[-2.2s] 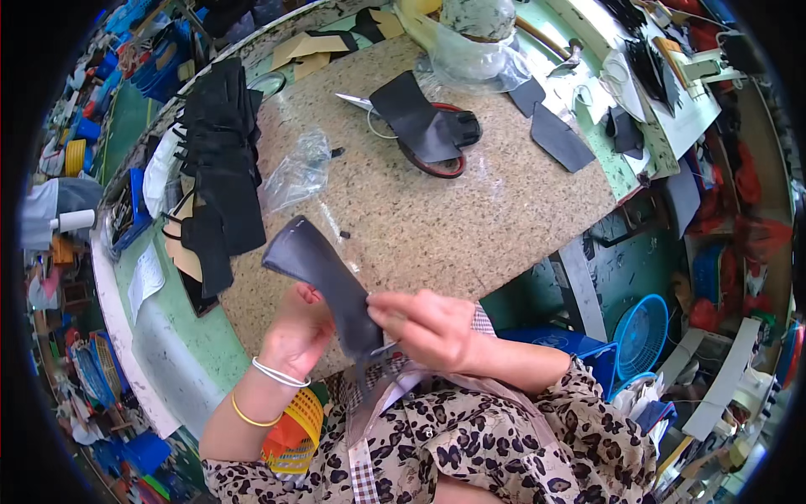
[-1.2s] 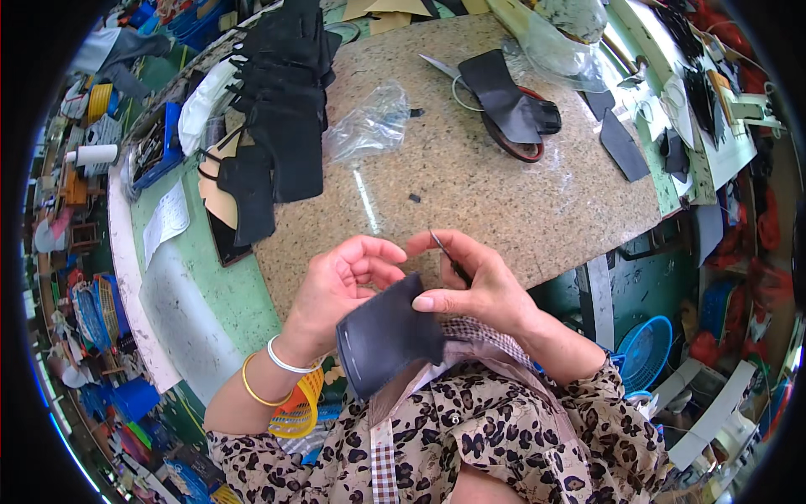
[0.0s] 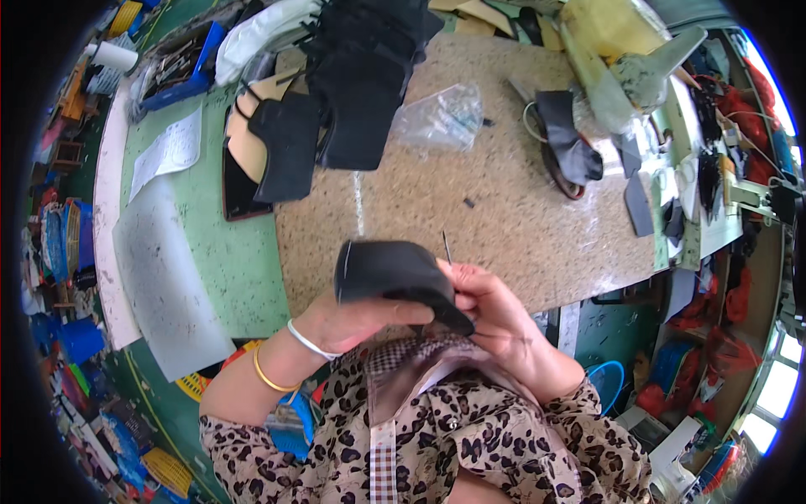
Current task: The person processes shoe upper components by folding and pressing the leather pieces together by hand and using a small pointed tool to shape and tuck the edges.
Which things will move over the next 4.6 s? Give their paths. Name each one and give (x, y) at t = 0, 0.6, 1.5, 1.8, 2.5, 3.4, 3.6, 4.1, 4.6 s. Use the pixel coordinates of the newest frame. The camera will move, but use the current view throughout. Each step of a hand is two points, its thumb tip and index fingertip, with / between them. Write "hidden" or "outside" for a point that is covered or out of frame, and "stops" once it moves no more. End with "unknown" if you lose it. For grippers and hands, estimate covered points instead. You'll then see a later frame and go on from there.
black leather shoe upper: (397, 275) (438, 252) (457, 263) (425, 258) (408, 277) (398, 280) (408, 265) (452, 240) (456, 242)
small pointed awl: (448, 255) (513, 302) (507, 286) (496, 282) hidden hidden (451, 266) (537, 308) (535, 302)
left hand: (434, 319)/(446, 282) (466, 276)/(457, 266) (483, 297)/(476, 264) (457, 309)/(461, 261) (420, 296)/(422, 255) (427, 342)/(431, 283) (433, 313)/(438, 280) (477, 272)/(458, 266) (473, 275)/(451, 272)
right hand: (444, 262)/(433, 270) (505, 285)/(503, 268) (493, 327)/(461, 257) (488, 311)/(465, 277) (434, 329)/(427, 306) (463, 300)/(438, 306) (463, 285)/(439, 298) (508, 305)/(508, 287) (503, 294)/(505, 277)

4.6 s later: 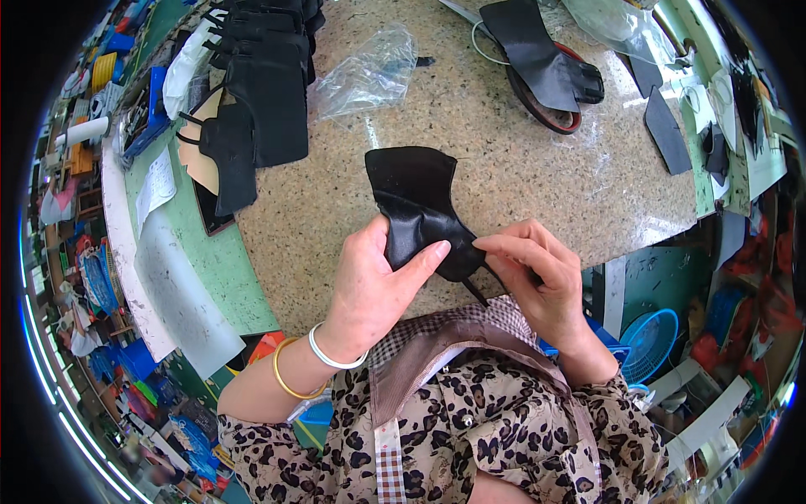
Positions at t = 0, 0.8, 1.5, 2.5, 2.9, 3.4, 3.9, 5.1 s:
black leather shoe upper: (419, 212) (412, 216) (413, 221) (413, 210) (413, 202) (416, 212) (414, 209) (410, 228)
small pointed awl: (529, 273) (511, 263) (490, 268) (497, 285) (501, 284) (487, 276) (481, 280) hidden
left hand: (444, 248)/(422, 246) (445, 255)/(427, 246) (447, 251)/(438, 243) (440, 247)/(417, 242) (431, 243)/(407, 245) (425, 266)/(404, 245) (426, 262)/(407, 238) (366, 258)/(397, 242)
right hand: (490, 265)/(484, 247) (481, 271)/(490, 262) (482, 271)/(483, 232) (506, 279)/(501, 260) (462, 282)/(464, 266) (463, 273)/(474, 266) (477, 289)/(483, 249) (452, 249)/(481, 236)

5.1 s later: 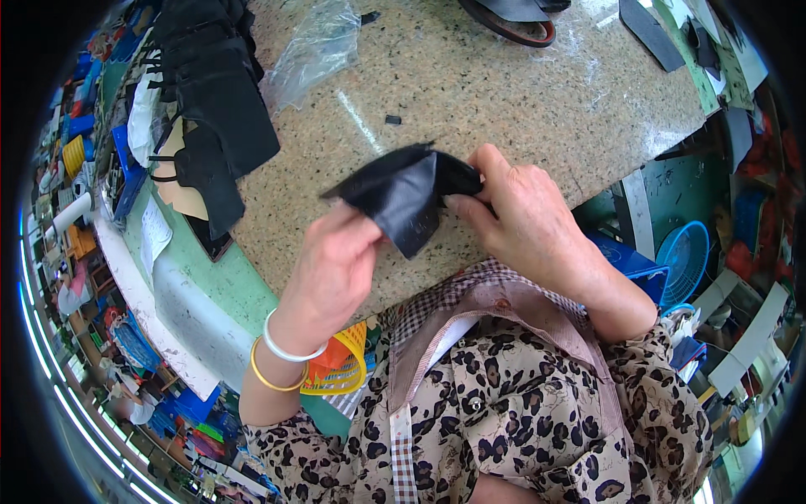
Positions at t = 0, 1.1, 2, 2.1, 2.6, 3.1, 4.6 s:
black leather shoe upper: (405, 192) (377, 133) (380, 132) (377, 135) (368, 159) (386, 149) (395, 182)
small pointed awl: hidden (471, 134) (467, 118) (457, 130) (466, 148) (454, 133) (452, 152)
left hand: (370, 236)/(396, 210) (398, 192)/(379, 168) (406, 187)/(396, 170) (402, 186)/(394, 169) (393, 183)/(389, 164) (406, 186)/(404, 175) (406, 209)/(397, 193)
right hand: (457, 201)/(484, 179) (449, 161)/(450, 133) (447, 153)/(448, 135) (440, 160)/(441, 140) (441, 174)/(437, 151) (437, 163)/(448, 145) (429, 167)/(424, 147)

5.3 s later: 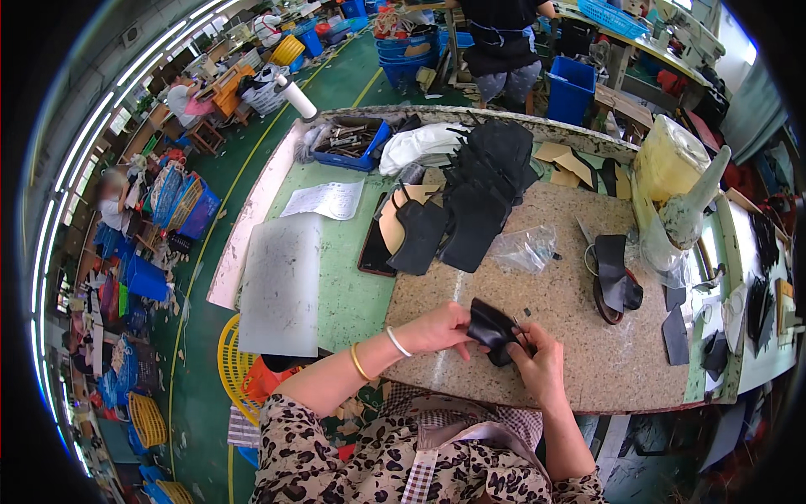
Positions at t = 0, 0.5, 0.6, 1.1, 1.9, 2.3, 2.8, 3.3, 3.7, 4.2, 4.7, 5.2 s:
black leather shoe upper: (494, 330) (504, 309) (492, 316) (481, 337) (488, 320) (488, 304) (484, 300) (483, 296) (487, 291) (484, 295) (491, 314) (510, 339)
small pointed awl: (524, 340) (531, 332) (528, 333) (521, 343) (523, 351) (520, 340) hidden hidden hidden hidden (534, 336) (564, 355)
left hand: (471, 339)/(487, 339) (489, 332)/(493, 326) (486, 335)/(490, 326) (483, 344)/(491, 336) (480, 345)/(487, 325) (480, 339)/(481, 317) (480, 338)/(482, 312) (473, 333)/(476, 312) (467, 328)/(488, 320) (439, 362)/(477, 332) (475, 325)/(500, 305) (501, 348)/(503, 331)
right hand: (511, 347)/(516, 334) (515, 343)/(520, 329) (512, 344)/(518, 330) (505, 351)/(513, 340) (505, 358)/(519, 336) (508, 350)/(516, 332) (513, 369)/(505, 333) (511, 367)/(498, 332) (515, 363)/(501, 329) (522, 364)/(507, 331) (507, 342)/(521, 316) (539, 348)/(537, 343)

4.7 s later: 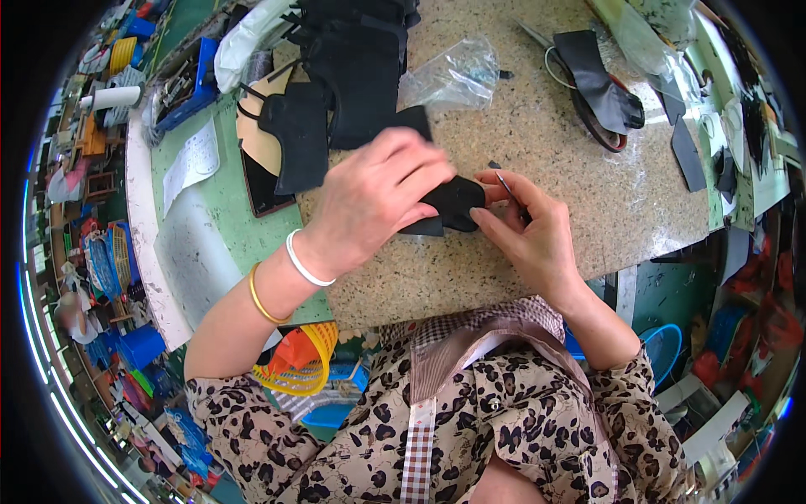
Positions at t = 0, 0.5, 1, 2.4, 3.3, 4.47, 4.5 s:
black leather shoe upper: (441, 195) (479, 227) (488, 258) (453, 205) (450, 209) (596, 72) (596, 72)
small pointed awl: (513, 199) (566, 219) (563, 224) (534, 207) (535, 225) hidden hidden
left hand: (426, 215)/(448, 177) (475, 237)/(469, 212) (520, 242)/(497, 232) (467, 245)/(477, 232) (452, 281)/(453, 267) (284, 153)/(256, 129) (283, 153)/(255, 130)
right hand: (480, 220)/(485, 178) (529, 222)/(522, 209) (529, 242)/(531, 233) (511, 229)/(512, 224) (509, 239)/(518, 233) unknown

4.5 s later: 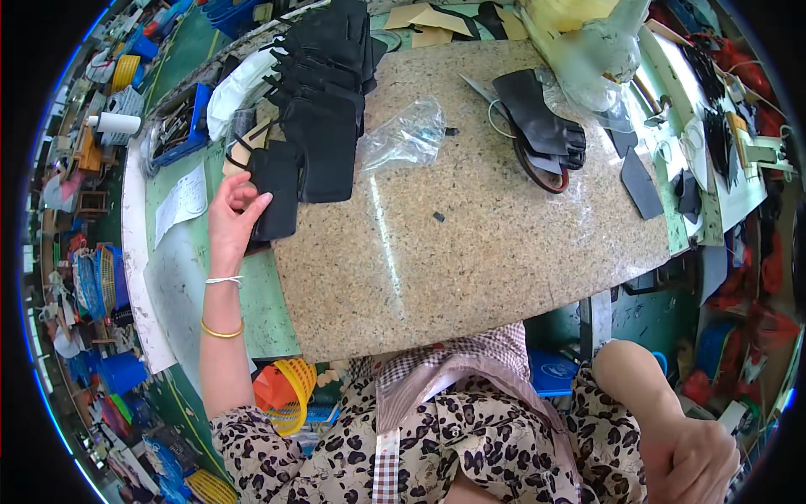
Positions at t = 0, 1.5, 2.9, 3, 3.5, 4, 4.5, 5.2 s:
black leather shoe upper: (275, 186) (422, 220) (408, 261) (413, 276) (392, 280) (416, 281) (414, 267) (417, 262)
small pointed awl: hidden hidden (479, 231) (467, 236) (451, 261) (468, 272) (485, 283) (471, 268)
left hand: (269, 195)/(246, 171) (409, 244)/(375, 218) (433, 303)/(438, 270) (433, 308)/(429, 276) (416, 313)/(411, 279) (435, 309)/(427, 277) (421, 300)/(423, 271) (426, 300)/(429, 262)

